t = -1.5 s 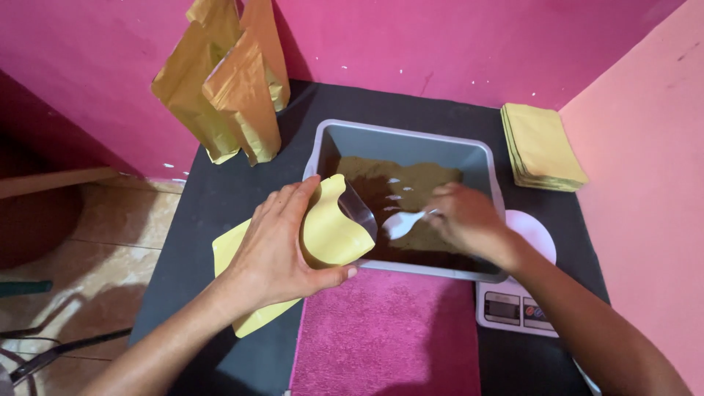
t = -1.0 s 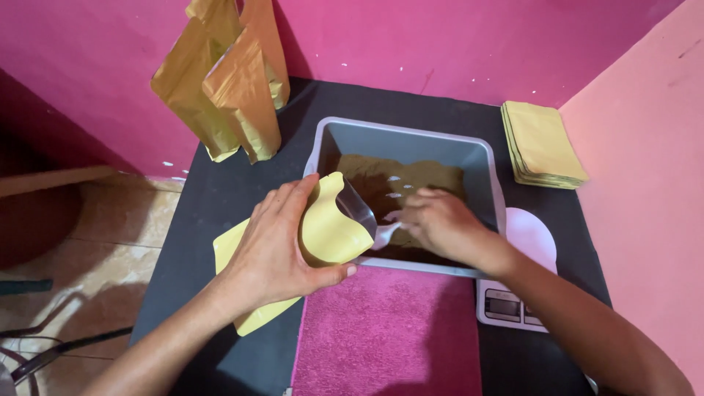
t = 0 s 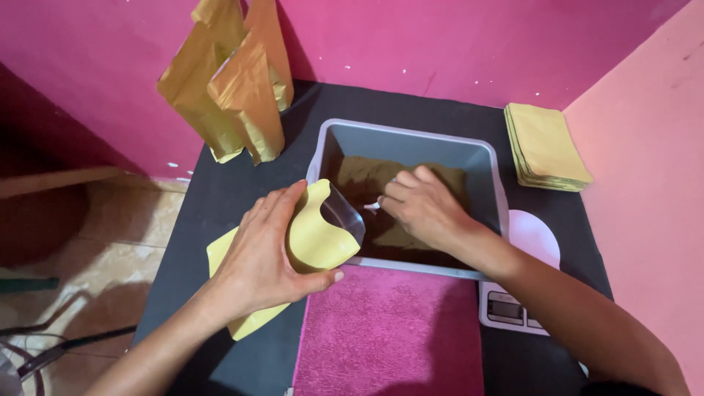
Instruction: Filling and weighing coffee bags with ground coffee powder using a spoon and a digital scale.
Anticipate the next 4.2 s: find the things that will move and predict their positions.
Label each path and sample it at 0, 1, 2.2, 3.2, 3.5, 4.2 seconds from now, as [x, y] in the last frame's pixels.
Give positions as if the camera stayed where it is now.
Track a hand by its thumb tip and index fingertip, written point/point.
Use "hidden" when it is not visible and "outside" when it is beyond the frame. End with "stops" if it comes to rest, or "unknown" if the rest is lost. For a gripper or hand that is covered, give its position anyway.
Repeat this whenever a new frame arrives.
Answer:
white plastic spoon: [375, 206] [423, 206] [403, 212] [400, 215] [397, 227] [427, 206]
left hand: [333, 278]/[303, 185] [347, 280]/[322, 186] [344, 285]/[318, 187] stops
right hand: [389, 210]/[382, 202] [429, 212]/[420, 194] [418, 221]/[412, 217] [411, 214]/[419, 218] [413, 226]/[417, 227] [437, 212]/[441, 207]

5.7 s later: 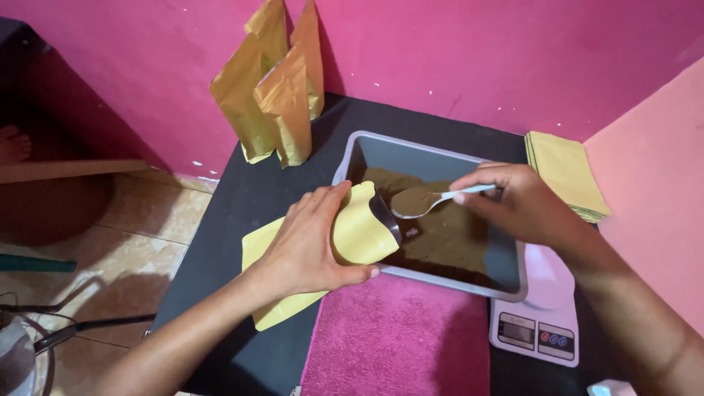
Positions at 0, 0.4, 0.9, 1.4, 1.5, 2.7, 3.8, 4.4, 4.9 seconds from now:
white plastic spoon: [442, 197] [427, 185] [434, 197] [430, 219] [443, 211] [431, 220] [389, 223] [426, 206] [420, 225]
right hand: [459, 204]/[450, 195] [459, 188]/[453, 181] [440, 204]/[446, 200] [448, 224]/[447, 223] [452, 216]/[452, 219] [437, 224]/[428, 213] [411, 221]/[403, 216] [442, 214]/[442, 212] [438, 229]/[436, 228]

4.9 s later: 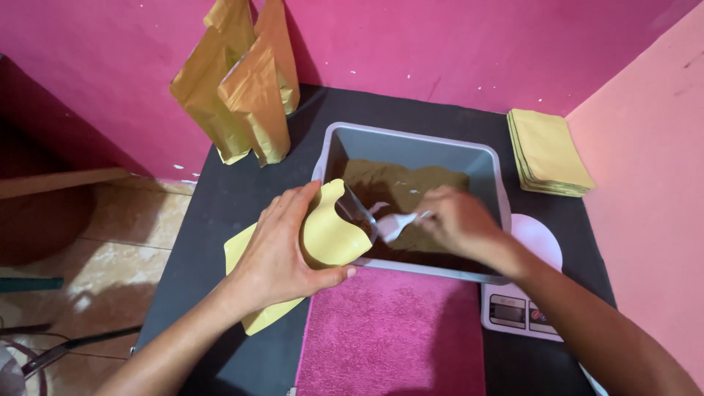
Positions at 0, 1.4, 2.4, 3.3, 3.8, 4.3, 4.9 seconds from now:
white plastic spoon: [407, 220] [414, 212] [405, 199] [402, 217] [402, 218] [415, 208] [371, 207]
right hand: [425, 223]/[423, 221] [424, 217]/[413, 201] [427, 202]/[414, 192] [417, 218]/[412, 215] [411, 222]/[406, 216] [435, 215]/[426, 205] [396, 207]/[388, 203]

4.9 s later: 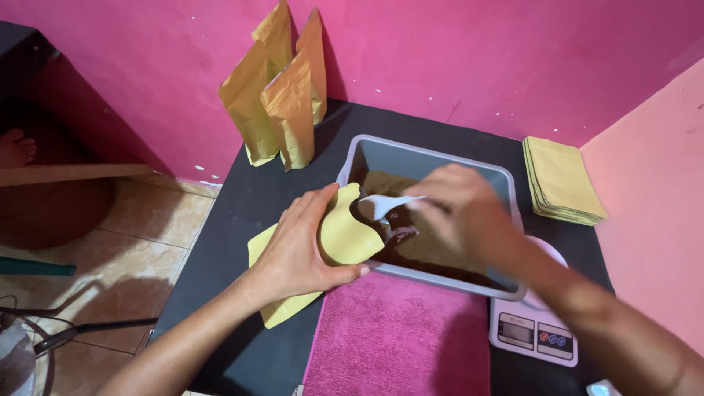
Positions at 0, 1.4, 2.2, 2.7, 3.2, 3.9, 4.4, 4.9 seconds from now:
open yellow foil-lined pouch: [324, 242] [255, 279] [328, 321] [425, 321] [420, 312] [417, 314] [428, 324] [439, 322]
white plastic spoon: [395, 201] [429, 224] [437, 252] stops
left hand: [358, 275]/[336, 187] [300, 319]/[229, 225] [369, 341]/[294, 268] [362, 354]/[371, 337] [363, 344]/[349, 355] [363, 353]/[350, 363] [375, 354]/[362, 366] [369, 355]/[355, 366]
right hand: [416, 206]/[408, 202] [444, 227]/[441, 223] [357, 363]/[368, 343] [435, 355]/[431, 355] [422, 357]/[422, 363] [424, 360]/[424, 366] [422, 360]/[421, 359] [433, 365]/[436, 370]

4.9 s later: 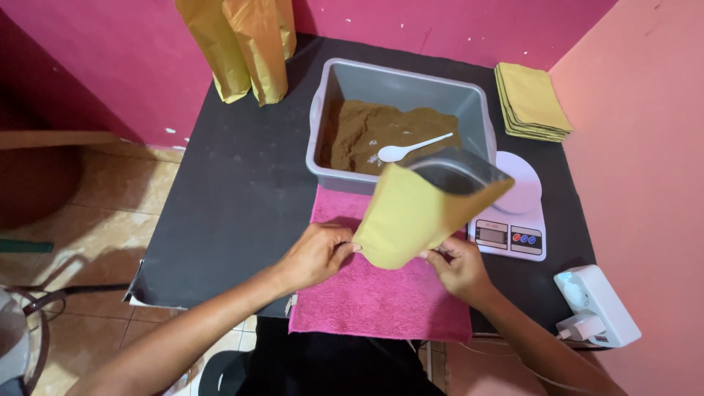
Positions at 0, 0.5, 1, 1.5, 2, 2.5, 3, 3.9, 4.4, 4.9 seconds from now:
open yellow foil-lined pouch: [420, 211] [417, 214] [422, 213] [418, 218] [408, 227] [432, 263] [432, 259] [420, 224] [419, 217] [415, 233]
left hand: [358, 245]/[346, 256] [363, 250]/[353, 260] [360, 246]/[350, 255] [363, 251]/[349, 260] [352, 247]/[336, 260] [361, 255]/[351, 264] [356, 252]/[355, 257] [359, 238]/[357, 241] [358, 236]/[360, 241] [418, 278]/[391, 183]
right hand: [418, 255]/[421, 258] [407, 258]/[408, 257] [420, 255]/[418, 252] [415, 259]/[411, 250] [407, 257]/[402, 254] [438, 276]/[436, 253] [433, 270]/[424, 269] [431, 254]/[426, 242] [430, 251]/[431, 246] [437, 262]/[439, 262]

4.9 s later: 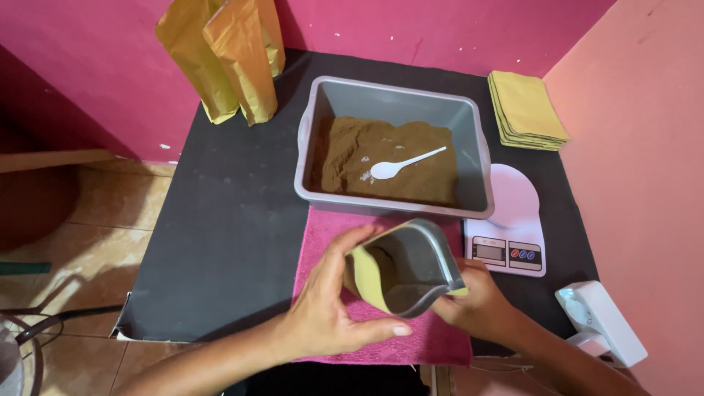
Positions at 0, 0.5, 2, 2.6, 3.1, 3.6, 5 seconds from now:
open yellow foil-lined pouch: [401, 270] [375, 274] [328, 153] [340, 158] [347, 168] [347, 166] [261, 173]
white plastic spoon: [404, 164] [404, 164] [384, 153] [411, 127] [431, 118] [436, 91] [396, 141]
left hand: [403, 328]/[372, 225] [421, 309]/[314, 216] [333, 194]/[311, 97] [343, 198]/[316, 97] [357, 203]/[325, 103] [357, 201]/[325, 103] [304, 208]/[216, 124]
right hand: [427, 293]/[429, 295] [413, 315]/[397, 291] [411, 149]/[394, 150] [434, 130]/[418, 100] [457, 120]/[445, 113] [473, 91]/[456, 93] [529, 177]/[543, 151]

